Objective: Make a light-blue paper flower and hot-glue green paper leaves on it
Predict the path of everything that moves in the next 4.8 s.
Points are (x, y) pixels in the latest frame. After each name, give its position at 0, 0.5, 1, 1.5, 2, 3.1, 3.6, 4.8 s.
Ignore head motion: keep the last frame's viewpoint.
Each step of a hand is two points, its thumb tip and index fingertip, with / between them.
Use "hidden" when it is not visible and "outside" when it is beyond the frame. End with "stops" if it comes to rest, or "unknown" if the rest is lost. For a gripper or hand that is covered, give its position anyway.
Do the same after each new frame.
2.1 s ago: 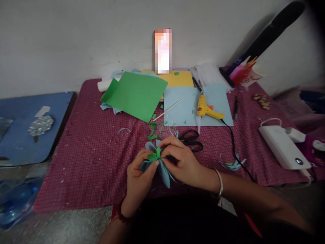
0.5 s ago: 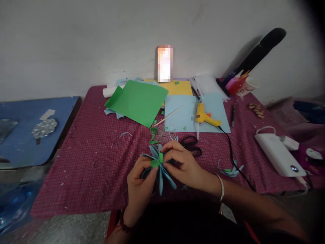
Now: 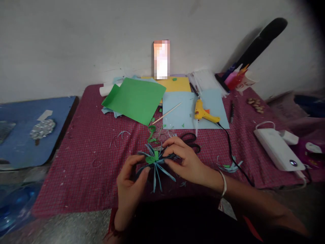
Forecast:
light-blue paper flower with green leaves: (156, 165) (157, 164) (154, 164) (153, 162) (151, 161) (150, 160) (150, 157) (146, 157)
yellow hot glue gun: (200, 111) (200, 111) (200, 111) (200, 111) (200, 111) (201, 110) (234, 115) (170, 158)
left hand: (147, 166)/(144, 158) (159, 191)/(149, 188) (143, 173)/(143, 176) (141, 160)/(135, 168) (142, 171)/(142, 169) (133, 175)/(140, 167) (147, 170)/(149, 160) (145, 166)/(147, 161)
right hand: (167, 159)/(164, 159) (168, 159)/(167, 162) (168, 160)/(166, 163) (167, 160)/(165, 162) (165, 163)/(163, 165) (206, 118)/(205, 110) (232, 125)/(219, 124) (176, 170)/(176, 172)

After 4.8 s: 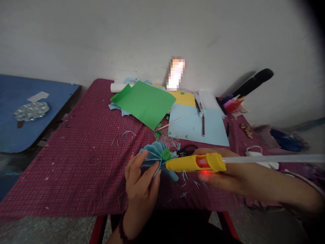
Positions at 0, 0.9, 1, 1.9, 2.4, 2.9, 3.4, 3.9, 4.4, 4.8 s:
light-blue paper flower with green leaves: (160, 160) (159, 161) (159, 160) (157, 163) (159, 162) (153, 164) (154, 165) (152, 163) (160, 164) (158, 169)
yellow hot glue gun: (196, 163) (195, 165) (196, 163) (205, 127) (207, 125) (215, 142) (198, 150) (177, 160) (196, 158) (208, 169)
left hand: (154, 169)/(159, 164) (153, 166)/(157, 164) (153, 166)/(156, 164) (152, 166)/(152, 165) (153, 162)/(156, 166) (146, 170)/(147, 169) (164, 202)/(164, 216) (152, 183)/(154, 185) (149, 178)/(151, 176) (152, 178)/(156, 177)
right hand: (199, 175)/(196, 178) (194, 173)/(194, 174) (194, 174)/(194, 172) (206, 133)/(208, 122) (208, 131)/(210, 121) (207, 144)/(210, 140) unknown

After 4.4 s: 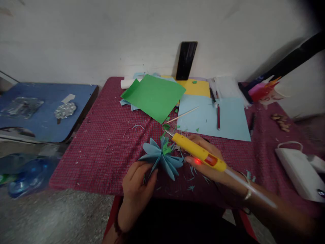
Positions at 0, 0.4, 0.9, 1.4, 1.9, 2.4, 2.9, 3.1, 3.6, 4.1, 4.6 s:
light-blue paper flower with green leaves: (161, 156) (162, 161) (163, 162) (165, 162) stops
yellow hot glue gun: (199, 152) (210, 163) (205, 164) (204, 166) (202, 168) (196, 176) (200, 171) (196, 176) (202, 166) (200, 168) (205, 167)
left hand: (153, 168)/(155, 167) (157, 169)/(161, 168) (158, 171)/(162, 169) (158, 172)/(162, 169) (159, 171)/(163, 168) (162, 172)/(165, 164) (160, 169)/(166, 166) (161, 170)/(166, 167) (162, 169)/(164, 163) (160, 169)/(166, 163) (159, 170)/(164, 163)
right hand: (185, 158)/(187, 153) (203, 183)/(214, 178) (197, 180)/(207, 174) (198, 182)/(208, 175) (195, 186)/(208, 177) (191, 195)/(202, 183) (194, 188)/(206, 177) (187, 195)/(199, 182) (195, 181)/(208, 173) (191, 185)/(204, 175) (197, 183)/(211, 174)

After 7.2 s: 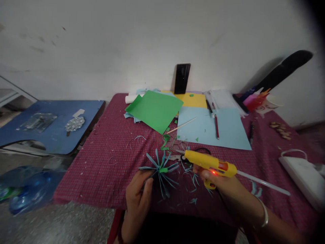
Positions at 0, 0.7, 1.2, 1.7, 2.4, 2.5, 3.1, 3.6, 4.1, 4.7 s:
light-blue paper flower with green leaves: (159, 171) (159, 161) (160, 160) (160, 162) (161, 155) (161, 155) (159, 148) stops
yellow hot glue gun: (210, 163) (202, 155) (189, 158) (191, 159) (189, 160) (189, 159) (202, 159) (195, 152) (205, 178) (193, 149)
left hand: (150, 179)/(155, 173) (152, 154)/(155, 154) (125, 167)/(126, 163) (144, 170)/(146, 172) (143, 174)/(141, 171) (148, 171)/(147, 170) (157, 155)/(159, 154) (159, 157)/(162, 158) (158, 157)/(161, 159) (158, 159)/(159, 159)
right hand: (199, 171)/(195, 170) (187, 163)/(186, 152) (177, 162)/(178, 158) (178, 162)/(180, 158) (176, 163)/(179, 160) (176, 162)/(179, 159) (188, 163)/(188, 160) (185, 160)/(186, 156) (195, 187)/(196, 181) (187, 161)/(190, 157)

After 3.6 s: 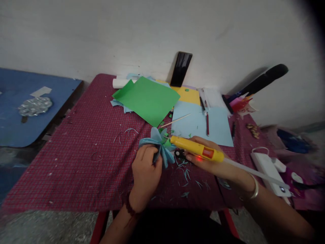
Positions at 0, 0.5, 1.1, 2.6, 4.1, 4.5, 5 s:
light-blue paper flower with green leaves: (160, 145) (159, 145) (158, 145) (162, 148) (159, 146) (157, 147) (157, 151)
yellow hot glue gun: (197, 149) (207, 177) (197, 147) (196, 144) (208, 141) (207, 155) (202, 159)
left hand: (155, 153)/(159, 155) (155, 154)/(159, 156) (154, 155)/(156, 155) (163, 149)/(165, 147) (157, 146)/(160, 153) (148, 153)/(151, 153) (156, 166)/(155, 159)
right hand: (185, 157)/(187, 153) (198, 186)/(198, 179) (191, 160)/(192, 155) (194, 160)/(193, 152) (202, 156)/(201, 151) (201, 170)/(198, 160) (196, 174)/(190, 161)

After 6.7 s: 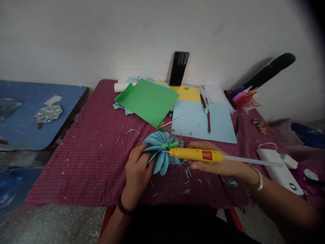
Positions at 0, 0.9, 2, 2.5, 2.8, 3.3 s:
light-blue paper flower with green leaves: (161, 151) (161, 153) (162, 152) (159, 151) (158, 149) (153, 150)
left hand: (154, 156)/(155, 152) (158, 162)/(154, 155) (155, 159)/(153, 155) (150, 155)/(152, 153) (149, 156)/(152, 154) (143, 159)/(140, 163)
right hand: (189, 167)/(192, 161) (188, 172)/(190, 165) (191, 168)/(192, 162) (191, 167)/(193, 161) (191, 166)/(193, 160) (186, 168)/(184, 160)

